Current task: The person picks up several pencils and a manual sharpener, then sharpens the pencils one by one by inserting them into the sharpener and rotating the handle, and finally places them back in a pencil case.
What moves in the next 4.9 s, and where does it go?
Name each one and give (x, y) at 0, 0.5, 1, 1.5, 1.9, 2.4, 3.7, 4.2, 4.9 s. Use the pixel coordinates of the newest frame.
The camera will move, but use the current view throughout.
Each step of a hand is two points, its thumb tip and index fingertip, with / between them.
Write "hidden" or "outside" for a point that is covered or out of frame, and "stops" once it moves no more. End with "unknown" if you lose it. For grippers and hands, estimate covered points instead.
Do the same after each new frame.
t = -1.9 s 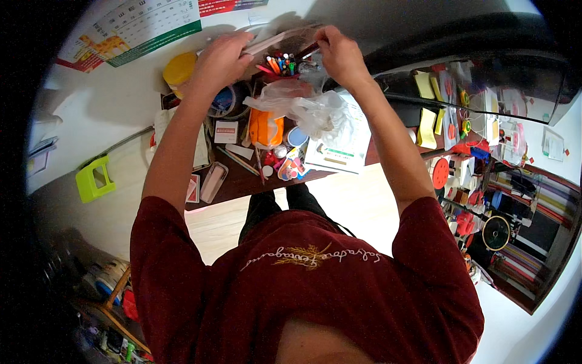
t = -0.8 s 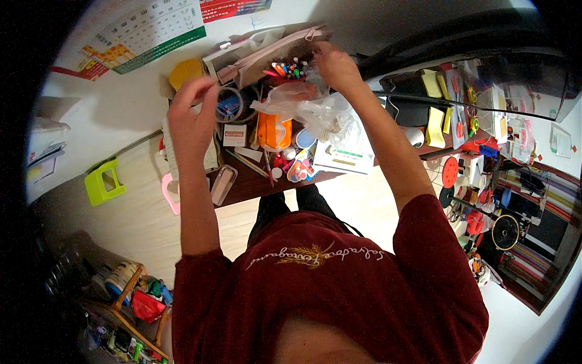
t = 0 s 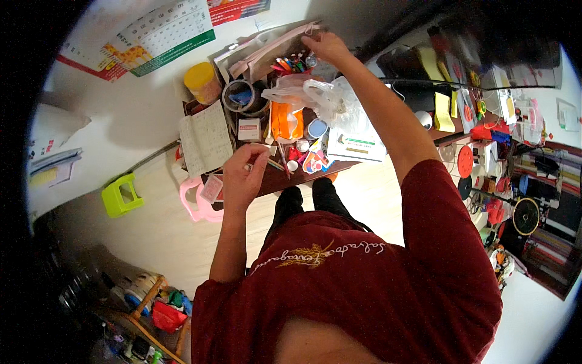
left hand: (265, 154)/(264, 152) (313, 202)/(312, 197) (348, 257)/(347, 253) (362, 324)/(362, 320) (352, 320)/(352, 317) (345, 337)/(344, 334) (374, 333)/(374, 325) (371, 331)/(375, 327) (367, 328)/(369, 323)
right hand: (300, 41)/(312, 42) (352, 165)/(349, 166) (349, 238)/(352, 230) (351, 319)/(353, 317) (340, 313)/(339, 311) (332, 334)/(330, 333) (351, 345)/(349, 344) (355, 340)/(355, 340) (369, 334)/(368, 333)

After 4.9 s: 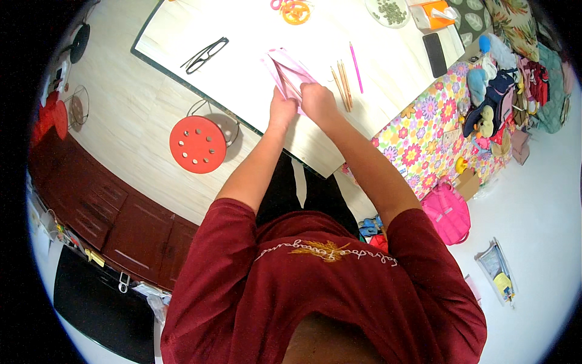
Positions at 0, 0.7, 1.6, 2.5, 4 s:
pink pencil case: (288, 76) (293, 76) (292, 73) (301, 74) (285, 66)
pink pen: (356, 67) (356, 67) (356, 67) (356, 67) (356, 22)
natural wood pencil: hidden hidden (295, 80) (304, 82) (341, 87)
left hand: (292, 99)/(287, 83) (302, 103)/(294, 82) (302, 96)/(293, 85) (301, 92)/(305, 91) (302, 122)/(277, 114)
right hand: (304, 96)/(306, 96) (300, 95)/(304, 98) (306, 96)/(308, 93) (315, 98)/(318, 98) (363, 34)/(364, 28)

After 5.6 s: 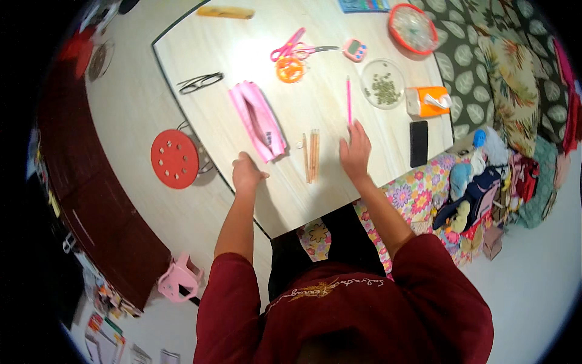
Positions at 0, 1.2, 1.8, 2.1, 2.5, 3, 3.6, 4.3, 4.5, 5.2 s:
blue hand-crank pencil sharpener: hidden hidden (100, 281) (100, 281) (100, 281) (100, 281) (103, 278) (101, 287) (96, 287) (110, 292)
teal pencil: hidden hidden hidden hidden (118, 300) (118, 300) (118, 300) (119, 300) (118, 300) (112, 315)
long natural wood pencil: hidden hidden hidden hidden (117, 299) (117, 299) (117, 299) (117, 299) (116, 299) (107, 313)
left hand: (266, 177)/(246, 163) (271, 298)/(273, 299) (235, 298)/(238, 296) (224, 308)/(227, 306) (222, 309)/(224, 305) (156, 305)/(157, 302) (122, 291)/(120, 289) (124, 291)/(121, 288) (123, 291)/(121, 289) (111, 300)/(113, 301)
right hand: (343, 142)/(351, 125) (284, 184)/(285, 181) (245, 235)/(244, 228) (190, 263)/(194, 255) (158, 232)/(157, 229) (99, 282)/(97, 282) (100, 275)/(100, 278) (102, 286)/(96, 285) (99, 290)/(92, 281) (108, 295)/(110, 286)

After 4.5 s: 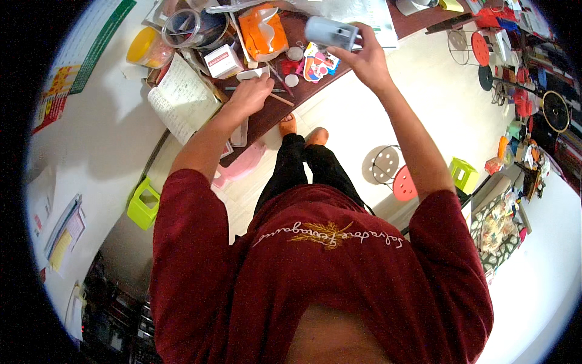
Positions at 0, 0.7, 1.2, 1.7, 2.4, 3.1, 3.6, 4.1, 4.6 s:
blue hand-crank pencil sharpener: (331, 34) (385, 166) (408, 264) (411, 272) (414, 270) (417, 263) stops
teal pencil: (255, 89) (360, 184) (419, 270) (430, 277) (426, 267) (423, 257) stops
long natural wood pencil: (271, 95) (370, 168) (427, 270) (436, 278) (431, 269) (426, 259) (423, 261) (423, 261) (420, 258)
left hand: (260, 92)/(264, 86) (346, 141)/(349, 153) (414, 252)/(417, 243) (424, 264)/(422, 260) (421, 259)/(419, 258) (414, 252)/(415, 247) (393, 252)/(392, 248) (397, 260)/(399, 257) (409, 258)/(411, 257)
right hand: (329, 51)/(349, 28) (394, 173)/(387, 161) (410, 272)/(410, 258) (413, 279)/(411, 269) (412, 270)/(416, 270) (413, 266)/(420, 264) (402, 275)/(403, 274) (421, 252)/(421, 250) (420, 252)/(422, 250)

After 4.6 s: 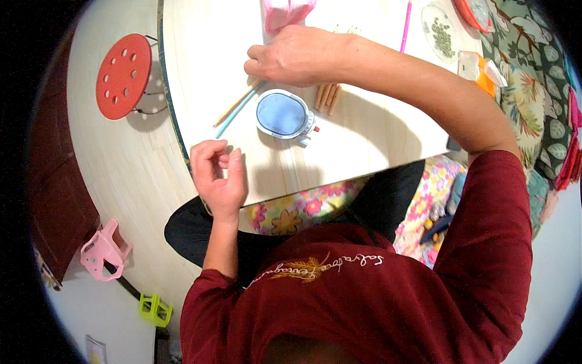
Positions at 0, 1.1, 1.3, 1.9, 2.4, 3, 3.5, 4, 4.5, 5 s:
blue hand-crank pencil sharpener: (283, 116) (275, 103) (277, 105) (257, 131) (257, 128) (257, 133) (258, 135) (259, 137) (263, 134) (286, 147)
pink pen: (406, 26) (406, 26) (406, 26) (406, 26) (406, 26) (406, 26) (406, 26) outside (417, 25) (417, 25)
teal pencil: (236, 113) (236, 113) (236, 113) (348, 102) (360, 86) (360, 72) (402, 33) (417, 47) (430, 60) (430, 60)
long natural wood pencil: (238, 103) (350, 62) (348, 58) (348, 58) (348, 58) (348, 58) (348, 58) (348, 58) (350, 57) (376, 51)
left hand: (235, 151)/(225, 143) (288, 122)/(258, 83) (293, 123)/(261, 90) (275, 143)/(240, 115) stops
right hand: (270, 71)/(266, 63) (385, 40)/(377, 26) (327, 44)/(320, 34) (381, 74)/(384, 67) (379, 46)/(373, 41) (385, 73)/(393, 64) (392, 60)/(400, 50) (401, 15)/(404, 14) (349, 64)/(364, 39) (378, 60)/(389, 47)

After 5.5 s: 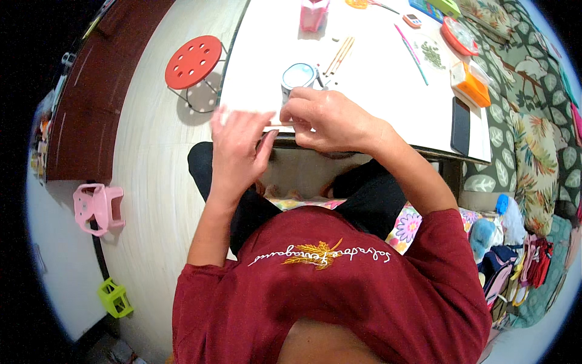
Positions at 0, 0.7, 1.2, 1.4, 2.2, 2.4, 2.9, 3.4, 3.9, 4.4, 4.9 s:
blue hand-crank pencil sharpener: (299, 78) (299, 88) (299, 98) (299, 105) (302, 112) (287, 127) (269, 128) (276, 138) (305, 140) (333, 165) (357, 187)
long natural wood pencil: (276, 126) (246, 121) (247, 128) (248, 128) (239, 116) (222, 140) (207, 140) (208, 146) (235, 142) (248, 160) (316, 157)
left hand: (269, 134)/(270, 114) (222, 144)/(224, 134) (222, 147)/(222, 134) (222, 145)/(222, 132) (239, 153)/(205, 106) (305, 156)/(285, 114) (293, 150)/(281, 122) (298, 166)/(287, 133) (320, 167)/(308, 129) (327, 163)/(321, 133) (356, 213)/(361, 184)
right hand: (297, 123)/(290, 117) (308, 109)/(289, 71) (309, 122)/(290, 78) (308, 124)/(290, 82) (305, 134)/(297, 87) (290, 152)/(278, 102) (316, 146)/(318, 133) (326, 119)/(326, 138) (322, 127)/(321, 130) (265, 168)/(273, 156) (380, 183)/(377, 179)

